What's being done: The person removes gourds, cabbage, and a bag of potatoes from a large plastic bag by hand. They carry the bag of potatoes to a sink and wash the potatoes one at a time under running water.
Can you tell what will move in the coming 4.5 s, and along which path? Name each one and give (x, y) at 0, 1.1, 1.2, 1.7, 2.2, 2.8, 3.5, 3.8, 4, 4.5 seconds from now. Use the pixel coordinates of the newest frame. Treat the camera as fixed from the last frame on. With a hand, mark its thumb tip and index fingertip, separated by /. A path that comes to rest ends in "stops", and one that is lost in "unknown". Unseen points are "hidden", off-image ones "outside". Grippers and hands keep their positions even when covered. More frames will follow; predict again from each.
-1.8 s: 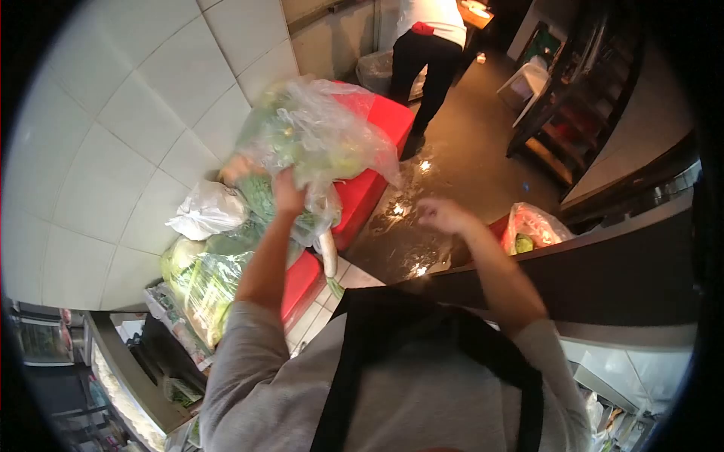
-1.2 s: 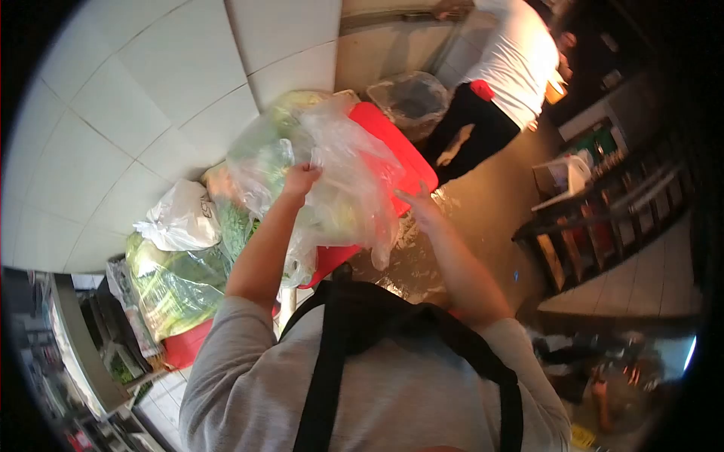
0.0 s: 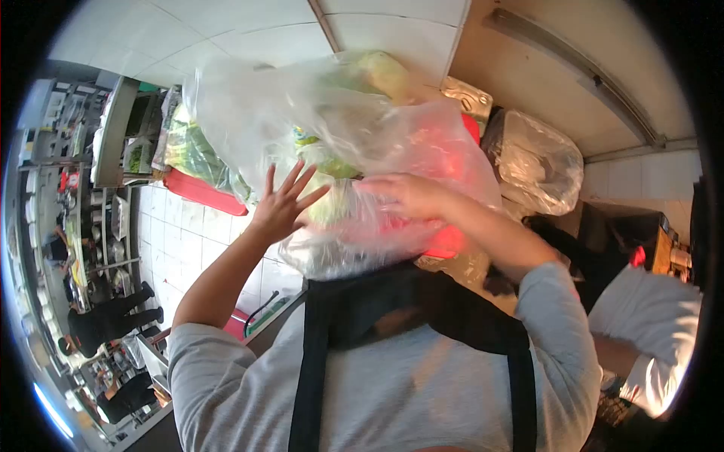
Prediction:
large clear plastic bag: (345, 158) (340, 145) (342, 147) (312, 127) (323, 133) (344, 140) (331, 142) stops
long thick ridged gourd: hidden (352, 86) (352, 86) (352, 86) (352, 86) (352, 86) (339, 95) (341, 114) (348, 121) (273, 168)
slender ridged gourd with stem: hidden (315, 110) (315, 110) (315, 110) (315, 110) (315, 110) (315, 138) (341, 183) (338, 188) hidden
left hand: (305, 223)/(325, 187) (264, 90)/(266, 84) (250, 84)/(246, 78) (300, 153)/(299, 146) (323, 191)/(317, 172) (364, 157)/(347, 137) (309, 147)/(315, 151) (346, 225)/(342, 198) (345, 226)/(340, 199) (272, 191)/(292, 179)
right hand: (389, 201)/(367, 182) (425, 97)/(424, 88) (449, 85)/(448, 79) (338, 137)/(351, 109) (364, 179)/(356, 167) (491, 213)/(479, 199) (357, 111)/(361, 92) (369, 135)/(367, 128) (374, 163)/(369, 160) (306, 210)/(296, 182)

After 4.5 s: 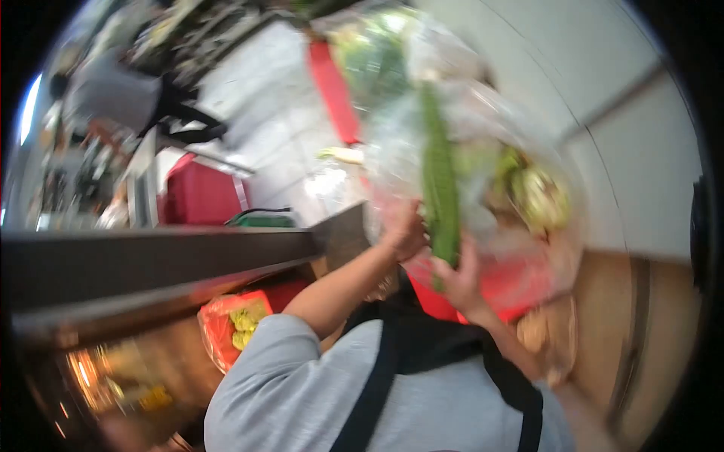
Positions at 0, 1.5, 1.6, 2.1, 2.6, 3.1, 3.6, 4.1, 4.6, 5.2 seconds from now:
long thick ridged gourd: (439, 181) (401, 219) (383, 224) (367, 226) (317, 243) (321, 228) (370, 212) (481, 235) (606, 367) (558, 372)
slender ridged gourd with stem: hidden (415, 230) (401, 230) (393, 224) (365, 229) (369, 185) (418, 153) (481, 172) (596, 343) (546, 367)
pair of cut gourd pieces: (506, 175) (514, 179) (513, 181) (510, 245) (528, 256) (506, 234) (455, 197) (483, 233) (569, 360) (542, 366)
left hand: (420, 199)/(438, 202) (396, 237)/(419, 230) (379, 237)/(397, 217) (372, 228)/(404, 229) (336, 271)/(373, 252) (364, 283)/(384, 234) (431, 279)/(447, 224) (475, 294)/(481, 248) (578, 382)/(586, 351) (513, 371)/(518, 352)
right hand: (436, 260)/(451, 226) (503, 208)/(515, 185) (505, 206)/(518, 177) (498, 281)/(509, 250) (513, 307)/(525, 287) (467, 307)/(510, 260) (442, 280)/(472, 219) (453, 315)/(520, 265) (554, 389)/(578, 362) (544, 368)/(541, 368)

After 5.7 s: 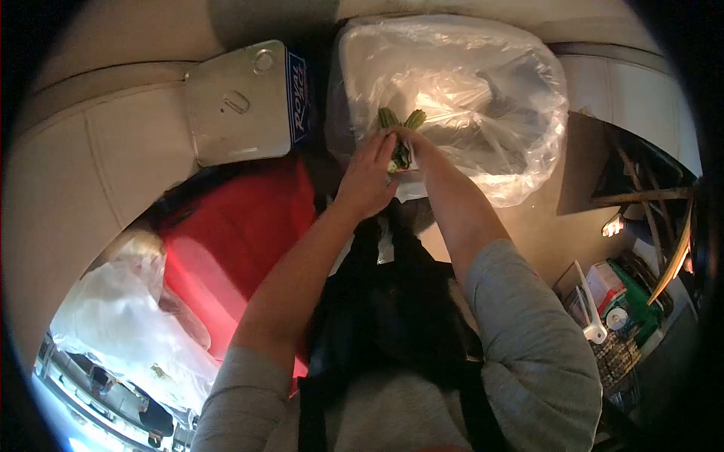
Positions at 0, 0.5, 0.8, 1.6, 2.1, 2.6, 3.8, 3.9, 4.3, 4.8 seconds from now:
long thick ridged gourd: (391, 130) (383, 136) (384, 133) (381, 155) stops
pair of cut gourd pieces: (412, 124) (391, 128) (390, 123) (394, 126) (416, 136) (416, 136) (417, 118) (421, 128) (414, 141) (411, 143)
left hand: (396, 180)/(390, 137) (385, 172)/(385, 169) (383, 176)/(391, 159) (383, 225)/(384, 190) (369, 297)/(366, 271) (338, 326)/(335, 303) (357, 311)/(346, 283) stops
right hand: (381, 130)/(380, 144) (383, 131)/(387, 132) (381, 128)/(391, 125) (385, 149)/(381, 144) (412, 120)/(423, 108) (401, 94)/(403, 83) (432, 117)/(429, 101) (438, 130)/(436, 117) (430, 147)/(429, 140) (424, 151)/(426, 143)

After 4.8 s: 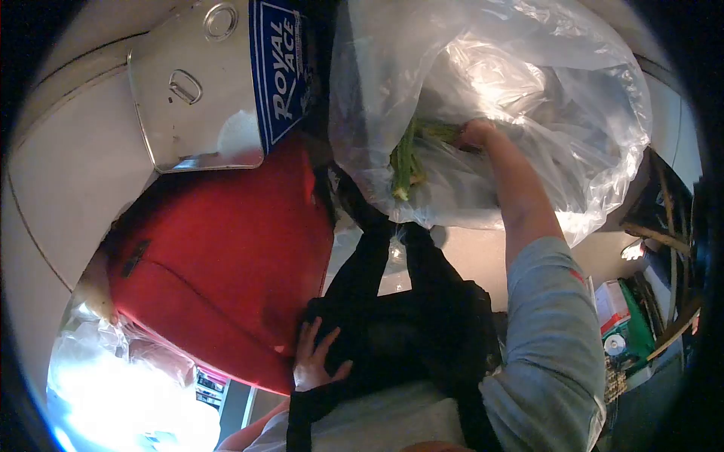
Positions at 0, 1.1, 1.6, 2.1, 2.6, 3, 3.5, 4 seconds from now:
large clear plastic bag: (124, 379) (124, 379) (124, 379) (124, 379) (124, 379) (135, 363) (131, 400) (126, 378)
pair of cut gourd pieces: (441, 132) (422, 125) (423, 126) hidden hidden hidden hidden hidden
pale green cabbage: hidden hidden hidden (83, 362) (83, 362) (83, 362) (83, 362) (80, 343)
left hand: (347, 361)/(336, 331) (350, 367)/(332, 332) (346, 368)/(329, 334) (355, 384)/(341, 356) outside (219, 434)/(215, 428) (166, 441)/(160, 437) (78, 344)/(70, 322)
right hand: (460, 150)/(463, 137) (413, 139)/(419, 124) (413, 129)/(428, 133) (408, 210)/(407, 166) (478, 373)/(483, 349) outside outside/(140, 444) (64, 372)/(61, 346)

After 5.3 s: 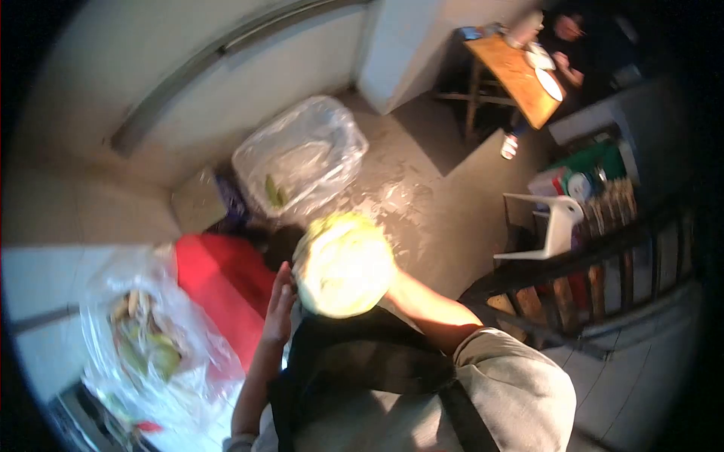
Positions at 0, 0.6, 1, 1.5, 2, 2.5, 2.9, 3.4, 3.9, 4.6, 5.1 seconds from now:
large clear plastic bag: (153, 339) (153, 339) (153, 339) (153, 339) (153, 339) (153, 339) (153, 339) (165, 361) (168, 358) (173, 352) (173, 349)
pale green cabbage: (343, 266) (316, 161) (292, 161) (272, 166) (276, 172) stops
clear bag of potatoes: (166, 322) (166, 322) (166, 322) (166, 322) (166, 322) (166, 322) (166, 322) (172, 329) (176, 340) (206, 342) (202, 345)
left hand: (284, 287)/(287, 267) (285, 223)/(276, 204) (292, 206)/(293, 192) (285, 209)/(289, 194) (285, 212)/(286, 195) (283, 270)/(270, 258) (207, 362)/(179, 356) (225, 370)/(211, 363) (165, 394)/(153, 396) (179, 403)/(168, 402) (233, 419)/(213, 416)
right hand: (380, 229)/(338, 235) (333, 136)/(314, 145) (304, 142)/(295, 153) (273, 163)/(273, 179) (276, 155)/(290, 158) (351, 164)/(358, 161) (169, 254)/(155, 250) (171, 343)/(162, 337) (149, 341)/(149, 337) (222, 365)/(217, 364) (198, 349)/(189, 351)

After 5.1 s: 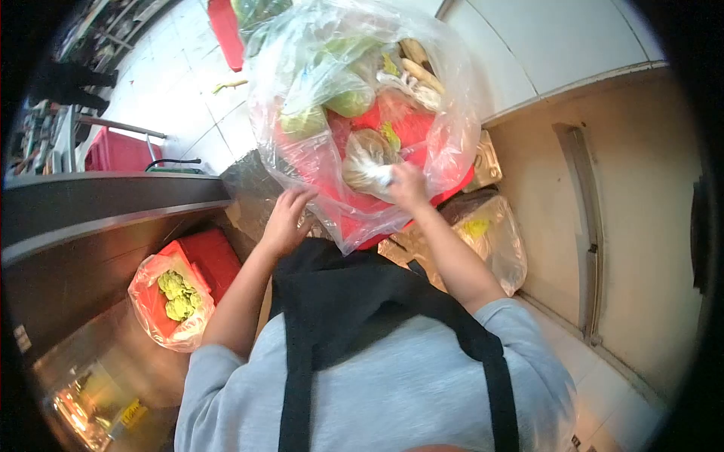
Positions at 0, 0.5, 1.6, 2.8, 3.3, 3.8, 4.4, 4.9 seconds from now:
large clear plastic bag: (362, 113) (362, 113) (362, 113) (364, 116) (382, 108) (382, 108) (382, 108) hidden
clear bag of potatoes: (371, 162) (373, 156) (369, 150) (369, 150) (375, 119) outside outside hidden
small knotted white plastic bag: (413, 90) (413, 90) (418, 113) (437, 129) (437, 129) (437, 129) hidden hidden
left hand: (309, 221)/(314, 193) (221, 302)/(226, 297) (197, 231)/(200, 222) (325, 159)/(337, 155) (205, 135)/(208, 118) (154, 131)/(153, 130) (121, 107)/(120, 109) (107, 94)/(108, 94)
right hand: (390, 181)/(387, 167) (368, 130)/(373, 123) (460, 88)/(464, 85) (402, 147)/(427, 134) (377, 79)/(384, 71) unknown

